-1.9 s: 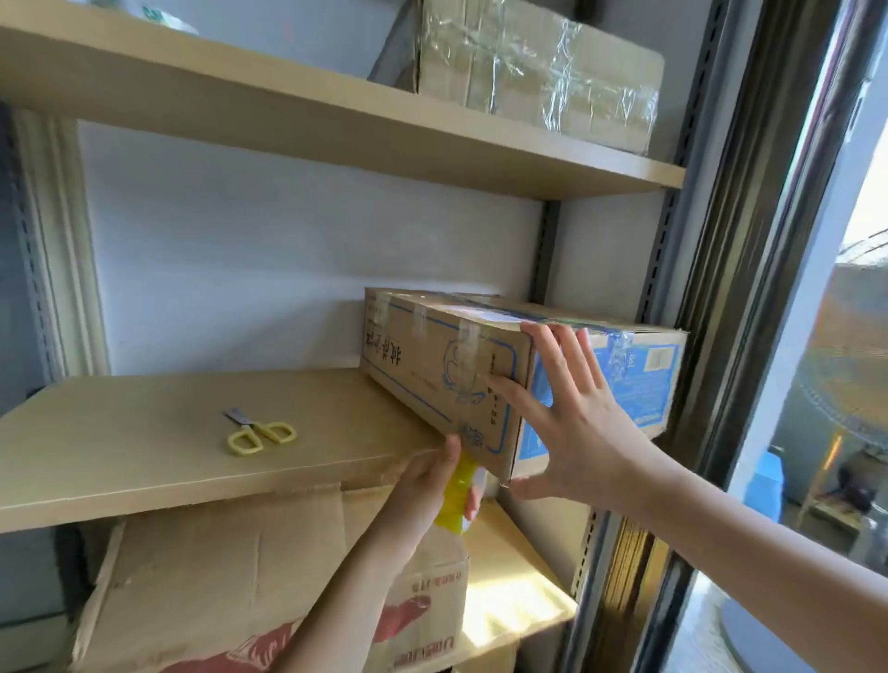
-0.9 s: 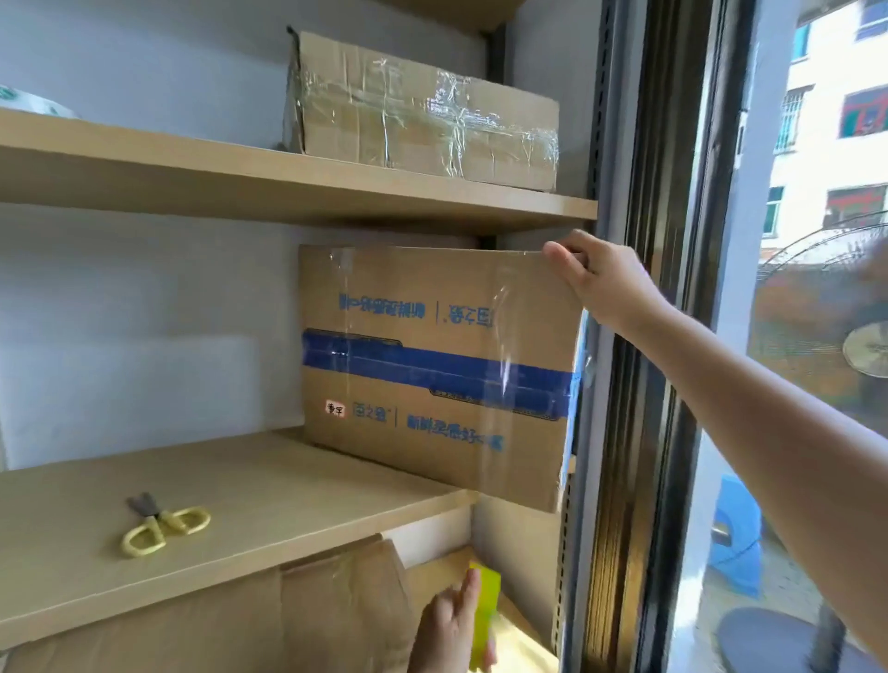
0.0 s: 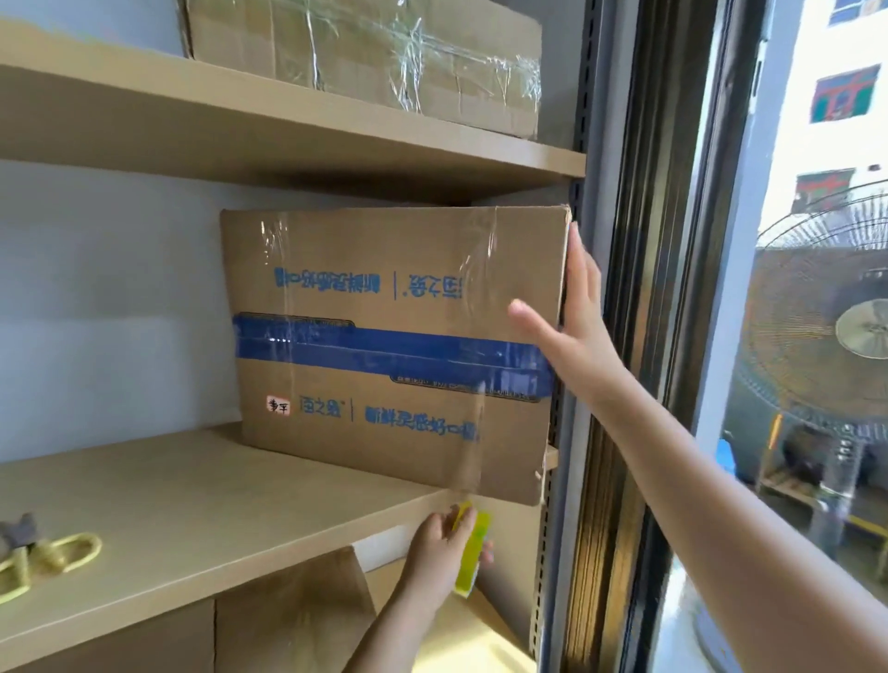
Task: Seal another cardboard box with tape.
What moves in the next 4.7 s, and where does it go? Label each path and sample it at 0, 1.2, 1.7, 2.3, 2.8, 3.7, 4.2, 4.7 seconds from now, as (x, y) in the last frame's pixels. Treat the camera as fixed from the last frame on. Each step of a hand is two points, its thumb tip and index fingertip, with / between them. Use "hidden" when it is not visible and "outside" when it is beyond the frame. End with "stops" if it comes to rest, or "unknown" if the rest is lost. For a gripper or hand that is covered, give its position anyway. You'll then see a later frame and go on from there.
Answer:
cardboard box with blue stripe: (400, 350) (441, 353) (448, 364) (376, 414) (370, 443) (322, 467) (316, 344) (365, 346)
yellow tape roll: (470, 550) (494, 567) (510, 586) outside (359, 636) (399, 632) (444, 419) (451, 336)
left hand: (476, 509)/(478, 529) (493, 540)/(495, 515) (498, 547)/(511, 521) (432, 627)/(490, 621) (370, 605)/(373, 578) (391, 625)/(417, 601) (431, 313)/(466, 368) (463, 294)/(476, 311)
right hand: (509, 299)/(565, 226) (556, 222)/(548, 224) (568, 192)/(583, 213) (546, 288)/(575, 278) (502, 367)/(503, 370) (434, 443)/(441, 405) (564, 155)/(554, 146) (480, 208)/(473, 189)

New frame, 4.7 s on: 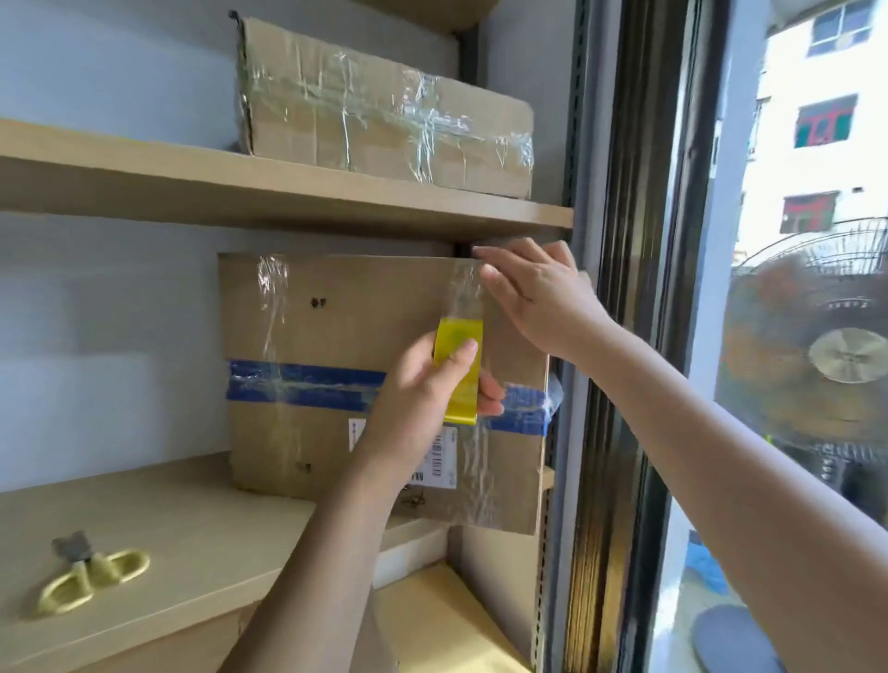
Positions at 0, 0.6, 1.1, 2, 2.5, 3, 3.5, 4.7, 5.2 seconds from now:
cardboard box with blue stripe: (384, 382) (388, 385) (359, 387) (391, 383) (394, 405) (369, 444) (402, 433) (360, 446) (360, 446)
yellow tape roll: (458, 372) (475, 556) (488, 574) (529, 627) (526, 550) (508, 513) (519, 483) (519, 483) (537, 477)
yellow-handled scissors: (87, 572) (87, 572) (87, 572) (87, 572) (87, 572) (87, 572) (87, 572) (460, 478) (542, 452)
left hand: (469, 342)/(480, 354) (478, 513)/(485, 546) (493, 542)/(503, 551) (532, 571)/(519, 565) (542, 498)/(534, 507) (521, 458)/(500, 488) (343, 482)/(360, 493) (462, 544)/(457, 491) (538, 416)/(496, 413)
right hand: (483, 268)/(476, 248) (464, 285)/(484, 254) (488, 293)/(510, 267) (525, 275)/(537, 223) (509, 348)/(528, 327) (460, 367)/(470, 357) (483, 410)/(474, 392) (448, 513)/(410, 522) unknown

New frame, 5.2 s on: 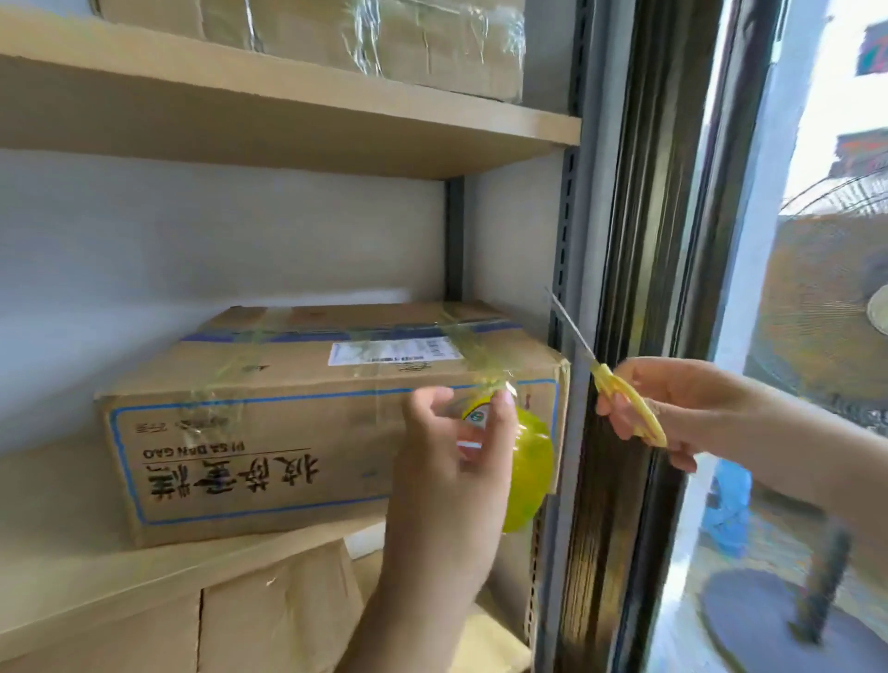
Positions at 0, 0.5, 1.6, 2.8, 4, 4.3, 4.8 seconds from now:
cardboard box with blue stripe: (340, 416) (340, 416) (340, 416) (340, 416) (379, 379) (375, 376) (380, 420)
yellow tape roll: (511, 465) (504, 508) outside hidden hidden hidden outside
yellow-handled scissors: (521, 434) (603, 408) outside outside stops
left hand: (509, 387)/(466, 380) (514, 436)/(512, 450) outside outside (203, 323)/(83, 287) (157, 318)/(165, 356) (171, 374)/(149, 396)

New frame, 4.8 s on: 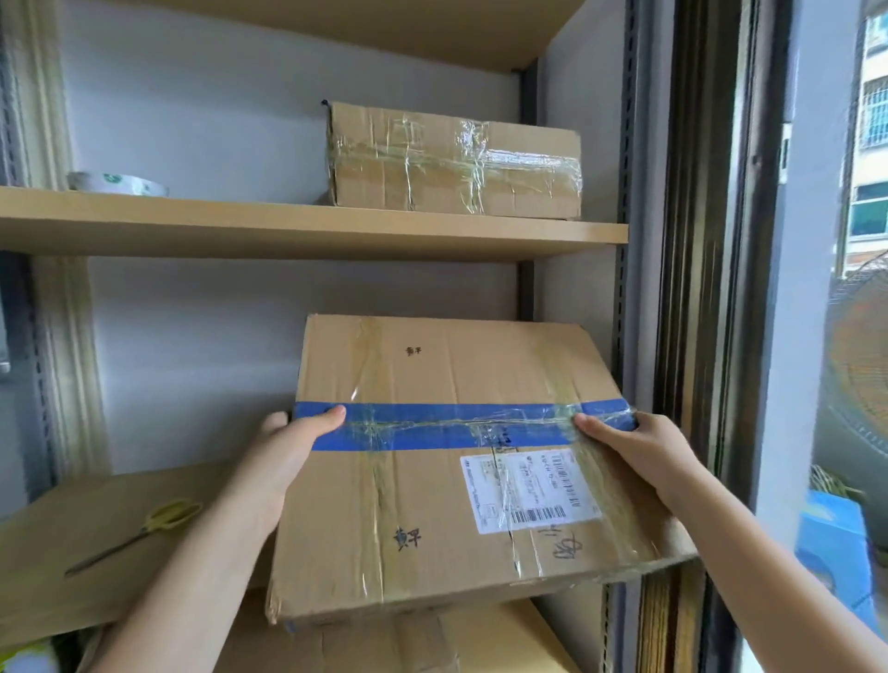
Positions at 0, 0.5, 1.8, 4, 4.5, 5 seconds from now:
cardboard box with blue stripe: (465, 458) (456, 449) (455, 460) (420, 452) stops
yellow tape roll: (25, 660) (25, 660) (25, 660) hidden hidden (489, 538)
left hand: (347, 405)/(328, 420) (330, 393)/(330, 402) (378, 407)/(392, 400) unknown
right hand: (570, 418)/(592, 433) (567, 407)/(588, 423) (462, 435)/(451, 390) (433, 362)/(434, 366) unknown

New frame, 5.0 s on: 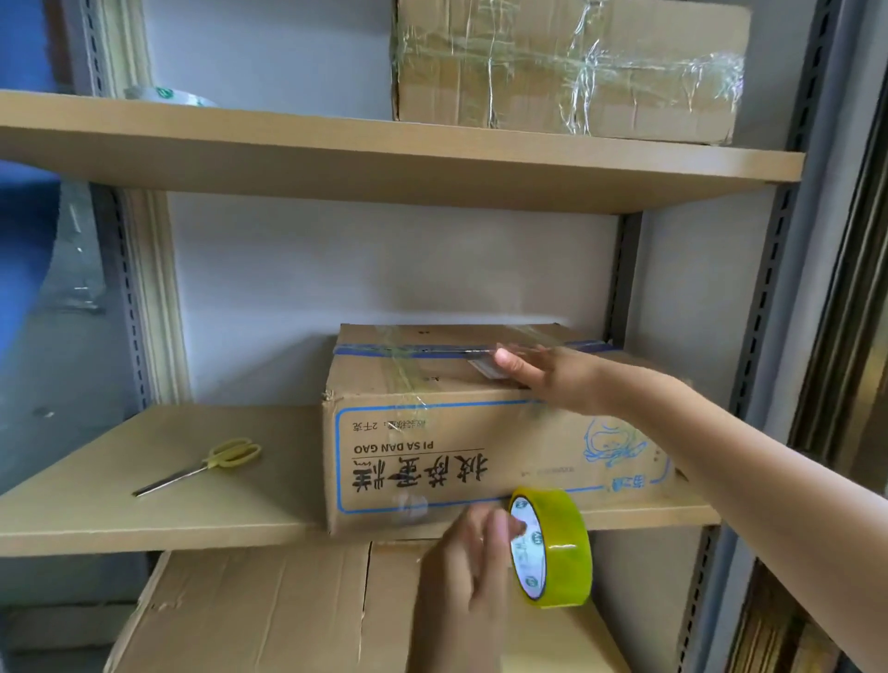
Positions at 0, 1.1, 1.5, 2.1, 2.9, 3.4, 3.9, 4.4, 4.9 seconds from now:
yellow tape roll: (549, 547) (549, 547) (549, 547) (561, 544) (78, 644) outside (24, 633) (68, 604) (68, 604)
yellow-handled scissors: (212, 462) (448, 394) (590, 482) (586, 466) (191, 472) (209, 467) stops

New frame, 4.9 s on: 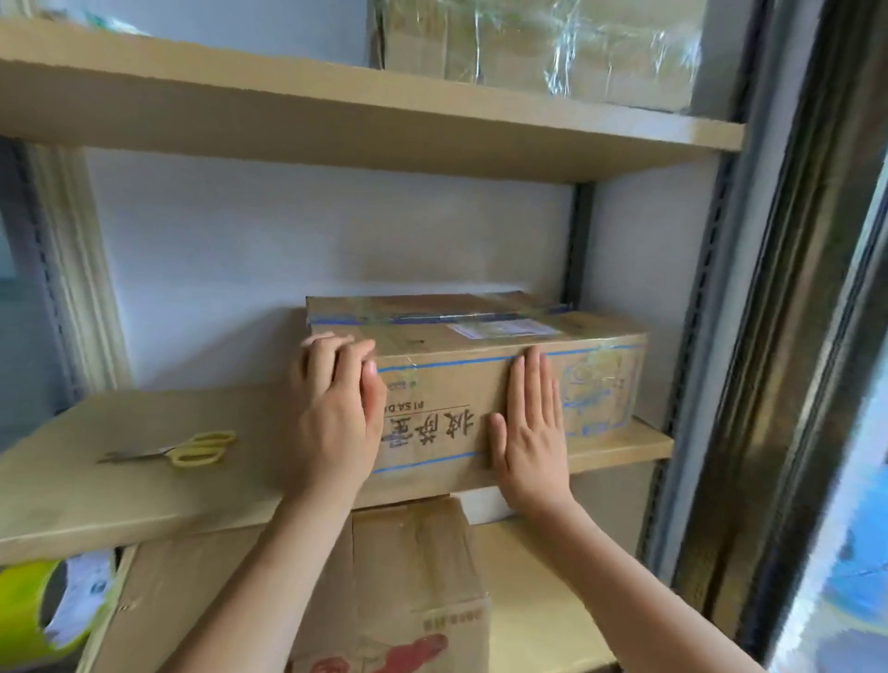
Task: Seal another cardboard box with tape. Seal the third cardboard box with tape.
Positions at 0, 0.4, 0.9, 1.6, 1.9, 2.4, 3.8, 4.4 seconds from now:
yellow tape roll: (53, 608) (53, 608) (53, 608) (53, 608) (53, 608) (53, 608) outside outside
cardboard box with red print: (305, 597) (305, 597) (314, 622) (351, 623) (318, 653) (292, 644) stops
left hand: (361, 362)/(364, 349) (304, 460)/(326, 409) (193, 563)/(166, 558) (243, 587)/(191, 569) (211, 633)/(166, 604) outside (353, 574)/(370, 551) (373, 588)/(383, 597)
right hand: (499, 408)/(524, 356) (475, 528)/(464, 511) (418, 539)/(439, 508) (462, 555)/(495, 539) (429, 578)/(467, 537) (200, 579)/(186, 555) (383, 602)/(352, 647) (359, 621)/(342, 649)

